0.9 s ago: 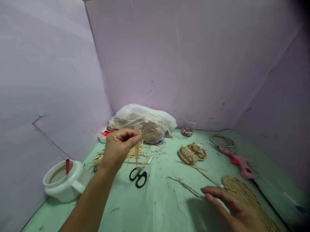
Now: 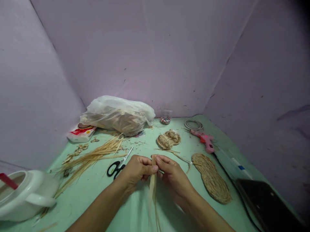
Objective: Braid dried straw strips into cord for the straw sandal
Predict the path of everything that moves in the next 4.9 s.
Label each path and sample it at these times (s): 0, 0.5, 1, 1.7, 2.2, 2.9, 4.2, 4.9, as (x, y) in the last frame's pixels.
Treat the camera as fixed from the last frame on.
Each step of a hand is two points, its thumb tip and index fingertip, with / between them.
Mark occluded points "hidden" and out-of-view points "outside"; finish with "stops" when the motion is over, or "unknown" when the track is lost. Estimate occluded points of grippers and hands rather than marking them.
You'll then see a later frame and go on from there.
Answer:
small bunch of dried straw strips: (153, 184) (187, 176) (178, 203) (157, 194) (162, 195) (167, 193) (164, 188) (161, 190)
left hand: (160, 168)/(156, 173) (150, 171)/(148, 174) (142, 166)/(138, 169) (152, 161)/(152, 166) (111, 145)/(111, 147) (106, 158)/(110, 158) (158, 176)/(155, 181) (156, 165)/(153, 167)
right hand: (158, 157)/(151, 160) (185, 142)/(185, 144) (164, 156)/(162, 157) (154, 164)/(151, 167) (157, 162)/(157, 164) (159, 159)/(158, 159) (161, 158)/(158, 159) (155, 162)/(152, 161)

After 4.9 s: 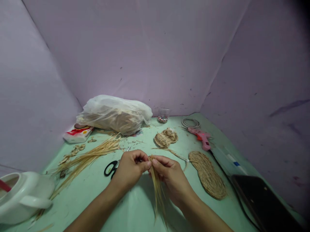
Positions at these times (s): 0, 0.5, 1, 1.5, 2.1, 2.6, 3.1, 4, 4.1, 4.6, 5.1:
small bunch of dried straw strips: (157, 187) (161, 193) (156, 191) (159, 192) (171, 199) (175, 197) (156, 140) (164, 143) (164, 143) (162, 144) (170, 148)
left hand: (152, 163)/(150, 165) (151, 162)/(150, 164) (154, 166)/(150, 161) (151, 162)/(159, 155) (155, 168)/(158, 165) (147, 171)/(161, 170) (146, 152)/(146, 157) (150, 156)/(150, 161) (151, 156)/(151, 162) (150, 157)/(151, 162) (153, 159)/(153, 164)
right hand: (151, 160)/(149, 159) (151, 160)/(150, 159) (152, 166)/(148, 170) (153, 165)/(151, 169) (153, 171)/(154, 176) (154, 171)/(155, 176) (160, 154)/(156, 154) (163, 151)/(163, 147) (163, 151)/(163, 148) (164, 153)/(165, 150) (163, 150)/(163, 153)

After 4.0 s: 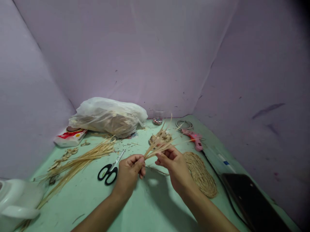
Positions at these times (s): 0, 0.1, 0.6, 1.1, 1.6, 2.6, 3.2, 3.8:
small bunch of dried straw strips: (158, 145) (158, 145) (156, 146) (164, 149) (151, 144) (157, 202) (157, 187) (157, 186)
left hand: (145, 158)/(145, 163) (145, 158)/(146, 164) (145, 158)/(145, 164) (148, 161)/(148, 166) (135, 153)/(135, 160) (132, 179)/(133, 184) (103, 153)/(106, 155) (94, 148)/(95, 149)
right hand: (157, 152)/(158, 149) (157, 153)/(157, 150) (158, 154)/(159, 152) (158, 152)/(157, 154) (174, 142)/(177, 138) (138, 181)/(141, 189) (149, 159)/(149, 162) (149, 158)/(149, 162)

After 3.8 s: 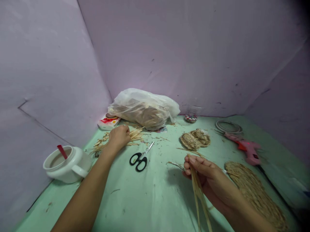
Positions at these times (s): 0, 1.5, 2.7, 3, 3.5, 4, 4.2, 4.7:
small bunch of dried straw strips: (198, 190) (198, 189) (206, 198) (214, 201) (207, 196) (203, 192) (204, 192) (201, 190)
left hand: (127, 134)/(128, 135) (142, 116)/(141, 119) (187, 159)/(187, 165) (192, 162)/(192, 163) (189, 162)/(194, 167) (130, 142)/(132, 142) (131, 139)/(132, 141) (132, 117)/(132, 117)
right hand: (188, 157)/(186, 160) (188, 156)/(186, 160) (192, 161)/(186, 166) (193, 164)/(189, 168) (189, 166)/(190, 174) (192, 159)/(191, 163) (192, 157)/(191, 162) (191, 157)/(189, 161)

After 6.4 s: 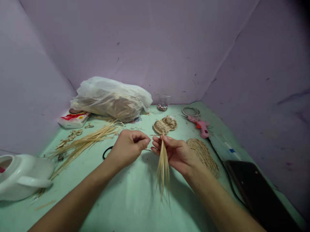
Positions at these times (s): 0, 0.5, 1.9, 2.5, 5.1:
small bunch of dried straw strips: (163, 163) (158, 163) (176, 180) (236, 205) hidden
left hand: (150, 142)/(151, 146) (163, 148)/(159, 157) (155, 148)/(152, 154) (147, 135)/(145, 140) (205, 108)/(198, 116)
right hand: (162, 138)/(161, 137) (161, 138)/(161, 138) (153, 153)/(155, 162) (227, 159)/(223, 161) unknown

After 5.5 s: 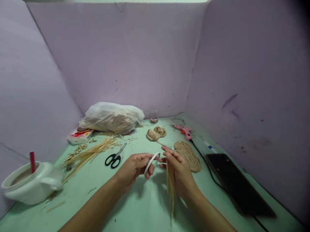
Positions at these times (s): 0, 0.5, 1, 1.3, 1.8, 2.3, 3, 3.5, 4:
small bunch of dried straw strips: (171, 186) (168, 190) (171, 193) (169, 200) (166, 203) (169, 206) (167, 205) (170, 205) (165, 195)
coil of white tie wire: (152, 164) (156, 164) (150, 155) (150, 160) (144, 158) (145, 157) (146, 159) (148, 161) hidden
left hand: (151, 159)/(159, 158) (152, 181)/(160, 172) (148, 164)/(151, 162) (151, 170)/(155, 163) (150, 170)/(154, 160) (150, 170)/(154, 161) (152, 172)/(154, 163) (152, 174)/(153, 163) (147, 169)/(147, 174)
right hand: (166, 152)/(162, 151) (163, 157)/(161, 155) (165, 159)/(162, 160) (157, 171)/(153, 171) (153, 176)/(147, 176) (154, 174)/(150, 175) (155, 172)/(150, 171) (156, 169)/(153, 171) (156, 165)/(156, 166)

